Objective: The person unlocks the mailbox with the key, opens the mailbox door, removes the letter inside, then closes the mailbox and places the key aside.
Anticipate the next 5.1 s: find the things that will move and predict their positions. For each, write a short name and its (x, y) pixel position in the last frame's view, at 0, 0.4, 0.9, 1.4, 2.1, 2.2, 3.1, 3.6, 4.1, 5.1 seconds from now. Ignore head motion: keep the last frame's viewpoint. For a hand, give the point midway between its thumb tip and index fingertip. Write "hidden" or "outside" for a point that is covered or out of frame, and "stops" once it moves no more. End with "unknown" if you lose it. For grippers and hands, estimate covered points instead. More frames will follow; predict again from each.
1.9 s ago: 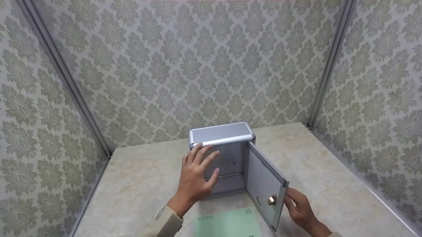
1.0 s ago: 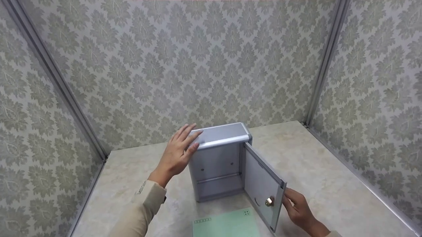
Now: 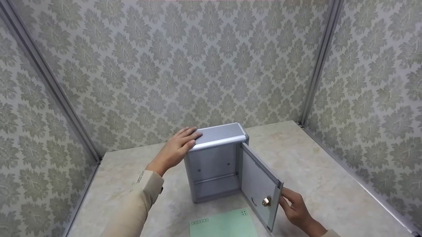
grey mailbox door with red lettering: (260, 186) (259, 186) (255, 187) (250, 188) (242, 189) (241, 188) (229, 184) (225, 182) (221, 178) (219, 173)
small black-headed key: hidden hidden hidden (261, 207) (247, 208) (244, 208) (226, 205) (218, 201) (212, 195) (204, 185)
right hand: (268, 190) (267, 192) (261, 196) (255, 202) (244, 205) (242, 205) (223, 202) (215, 198) (208, 192) (201, 184)

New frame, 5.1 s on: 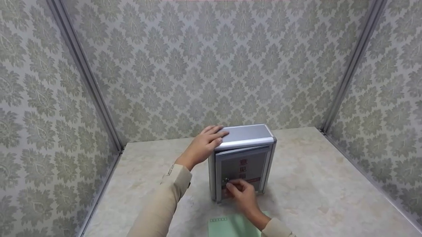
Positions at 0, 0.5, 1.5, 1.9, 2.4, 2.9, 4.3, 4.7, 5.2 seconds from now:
small black-headed key: (227, 184) (226, 181) (225, 180) (225, 180) (225, 180) (224, 181) (226, 185) (240, 188) (261, 197)
right hand: (224, 182) (222, 180) (222, 178) (221, 178) (222, 178) (222, 178) (224, 182) (237, 186) (257, 194)

